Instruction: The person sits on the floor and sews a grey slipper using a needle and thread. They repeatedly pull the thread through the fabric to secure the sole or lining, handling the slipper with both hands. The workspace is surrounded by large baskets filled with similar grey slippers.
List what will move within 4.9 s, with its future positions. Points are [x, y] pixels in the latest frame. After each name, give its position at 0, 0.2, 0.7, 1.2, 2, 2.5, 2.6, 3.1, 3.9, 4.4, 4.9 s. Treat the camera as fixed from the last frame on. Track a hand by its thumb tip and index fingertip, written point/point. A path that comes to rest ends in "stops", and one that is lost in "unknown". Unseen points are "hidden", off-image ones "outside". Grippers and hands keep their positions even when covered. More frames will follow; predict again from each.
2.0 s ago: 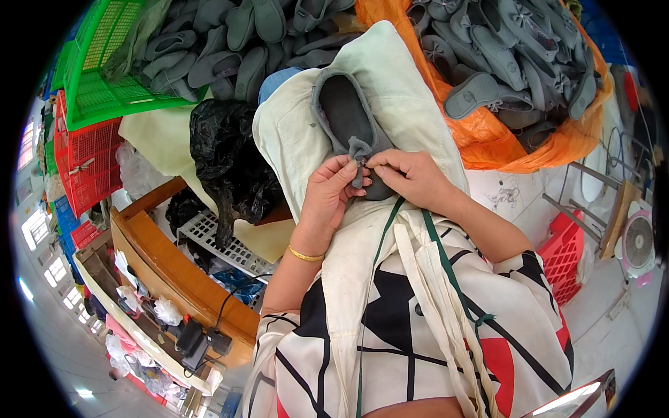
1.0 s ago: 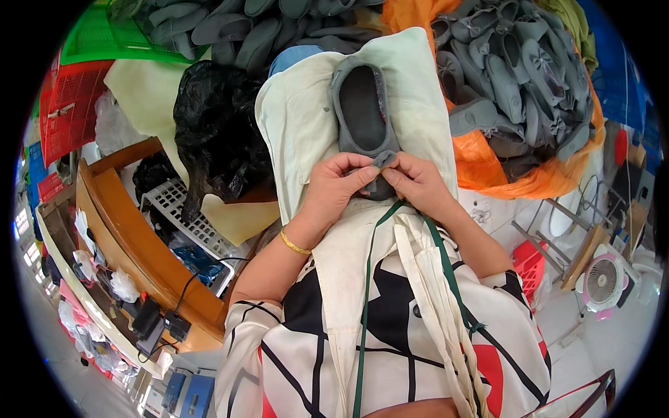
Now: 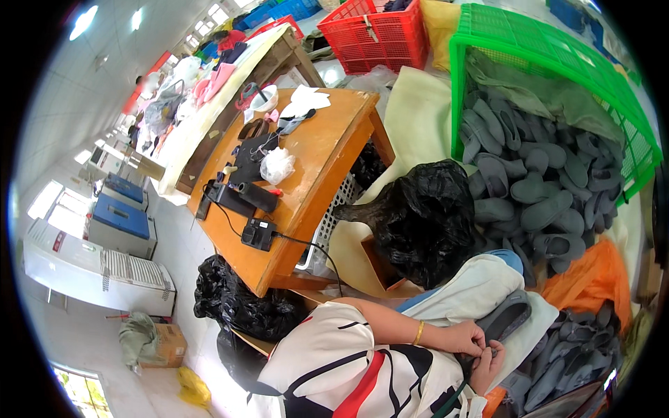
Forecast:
grey slipper with bow: [504, 320] [508, 321] [498, 312] [499, 325] [495, 326] stops
sewing needle with thread: hidden hidden hidden hidden [489, 356] [492, 354] [488, 348] [487, 348] [482, 347] [472, 345] [471, 345]
left hand: [482, 354]/[479, 352] [483, 354]/[480, 353] [476, 339]/[477, 338] [477, 349]/[479, 342] [460, 351]/[467, 347] [458, 346]/[467, 343] stops
right hand: [490, 348]/[490, 343] [494, 347]/[492, 342] [485, 337]/[485, 337] [496, 344]/[496, 345] [502, 351]/[493, 354] [497, 357]/[493, 356] [493, 353]/[490, 349] [488, 349]/[487, 350] [482, 351]/[483, 352] [474, 355]/[473, 352] [474, 355]/[473, 351]

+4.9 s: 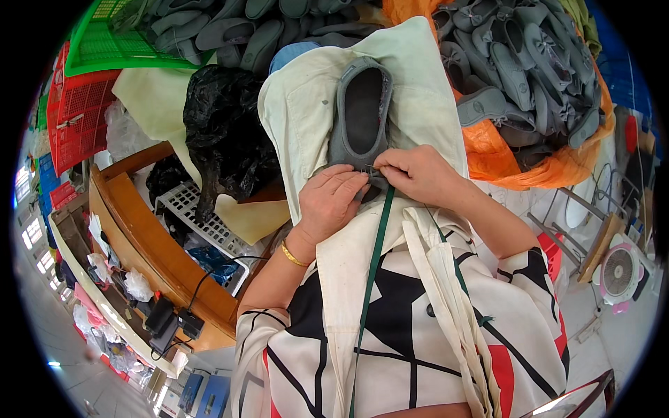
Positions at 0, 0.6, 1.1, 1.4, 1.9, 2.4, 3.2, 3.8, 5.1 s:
left hand: [362, 187]/[364, 178] [363, 187]/[365, 178] [362, 189]/[366, 178] [360, 190]/[368, 177] [363, 187]/[371, 177] [366, 188]/[367, 182] [380, 167]/[368, 160] [371, 164]/[361, 155] [382, 166]/[376, 160]
right hand: [387, 170]/[382, 167] [382, 168]/[377, 165] [376, 166]/[375, 165] [369, 165]/[374, 160] [368, 157]/[372, 147] [360, 158]/[362, 156] [372, 92]/[375, 99] [367, 110]/[370, 114] [389, 113]/[394, 121]

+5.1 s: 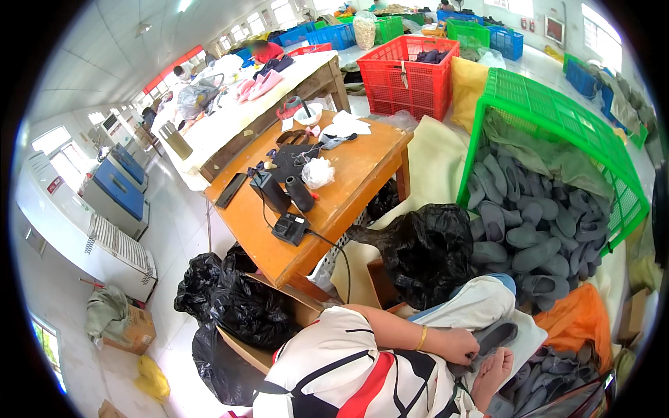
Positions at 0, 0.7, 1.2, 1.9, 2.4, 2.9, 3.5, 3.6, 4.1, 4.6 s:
sewing needle with thread: hidden hidden hidden [487, 348] [468, 361] [467, 360] stops
left hand: [466, 363]/[466, 358] [466, 366]/[467, 357] [468, 359]/[469, 353] [458, 357]/[468, 353] [455, 356]/[465, 354] stops
right hand: [504, 349]/[500, 354] [504, 351]/[500, 354] [496, 351]/[495, 350] [486, 358]/[487, 357] [470, 372]/[470, 367] [467, 373]/[468, 367] [473, 372]/[468, 367] [473, 373]/[468, 369] [465, 372]/[465, 368] [457, 368]/[462, 366]

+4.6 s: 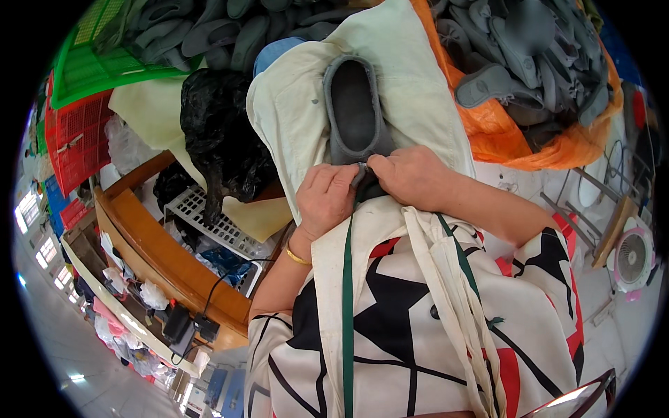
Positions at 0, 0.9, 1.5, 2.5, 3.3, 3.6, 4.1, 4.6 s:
grey slipper with bow: [356, 125] [353, 123] [354, 125] [357, 125] [357, 128] [317, 106] [295, 148] [297, 140]
sewing needle with thread: [365, 163] [357, 158] [338, 127] [325, 145] [327, 100] [317, 124] [300, 114] [300, 81]
left hand: [351, 180]/[355, 168] [355, 183]/[361, 169] [358, 179]/[359, 169] [359, 179]/[359, 168] [370, 190]/[350, 190] [294, 173]/[282, 159] [238, 99]/[231, 87] [277, 119]/[265, 123]
right hand: [383, 176]/[383, 171] [364, 154]/[368, 153] [335, 122]/[345, 136] [326, 133]/[332, 144] [339, 104]/[339, 119] [328, 132]/[331, 141] [309, 104]/[310, 112] [291, 91]/[292, 85]

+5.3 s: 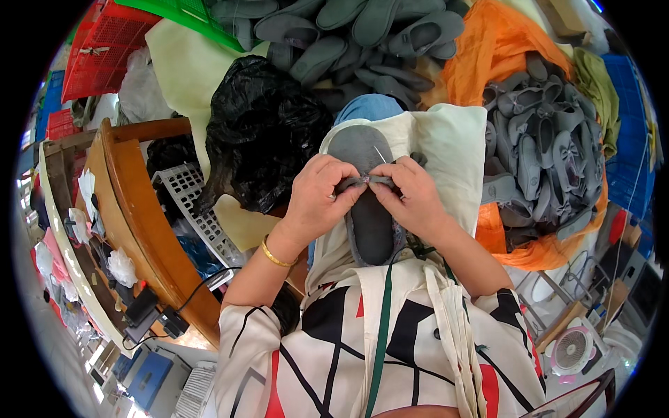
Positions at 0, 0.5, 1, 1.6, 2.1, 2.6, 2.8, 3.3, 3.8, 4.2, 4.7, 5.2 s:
sewing needle with thread: [380, 156] [377, 155] [378, 182] [387, 209] [378, 204] [377, 183] [368, 184] [366, 176] [364, 174] [366, 173] [361, 168] [356, 164]
left hand: [359, 189]/[353, 178] [362, 184]/[348, 179] [357, 157]/[354, 168] [361, 166]/[349, 160] [376, 165]/[352, 161] [356, 164]/[351, 165] [356, 164]/[351, 165] [354, 163]/[349, 166] [356, 164]/[353, 169] [354, 164]/[356, 168] [353, 162]/[357, 165] [359, 164]/[359, 166]
right hand: [377, 188]/[378, 175] [375, 184]/[377, 174] [383, 189]/[397, 188] [388, 223]/[394, 218] [383, 231]/[383, 210] [384, 193]/[380, 194] [381, 195]/[376, 195] [377, 192]/[372, 190] [369, 184]/[375, 178] [380, 186]/[384, 180] [374, 179]/[380, 175] [374, 166]/[375, 165]

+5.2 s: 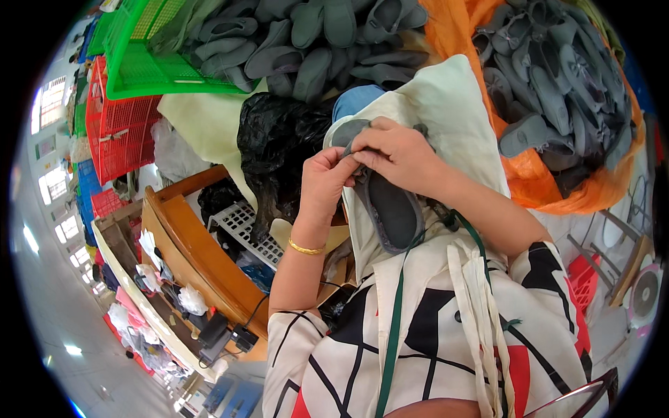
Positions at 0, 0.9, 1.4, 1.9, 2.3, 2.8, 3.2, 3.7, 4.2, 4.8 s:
grey slipper with bow: [384, 190] [384, 183] [393, 187] [405, 202] [421, 229] [422, 232] [418, 228] [412, 230] [417, 229] [418, 228]
sewing needle with thread: [350, 155] [399, 107] [416, 143] [431, 177] [486, 184] [447, 200] [437, 190] hidden hidden hidden
left hand: [358, 154]/[360, 156] [364, 150]/[361, 154] [374, 164]/[372, 143] [398, 177]/[417, 160] [430, 197]/[444, 183] [434, 202]/[426, 201] [429, 194]/[422, 194] [426, 196]/[424, 197] [430, 198]/[428, 199] [433, 198]/[428, 196]
right hand: [366, 151]/[369, 150] [405, 107]/[404, 119] [397, 157]/[407, 150] [438, 197]/[455, 205] [482, 197]/[481, 192] [456, 204]/[458, 201] [453, 198]/[452, 196] [434, 202]/[436, 198] [452, 189]/[451, 188] [452, 186]/[452, 187]

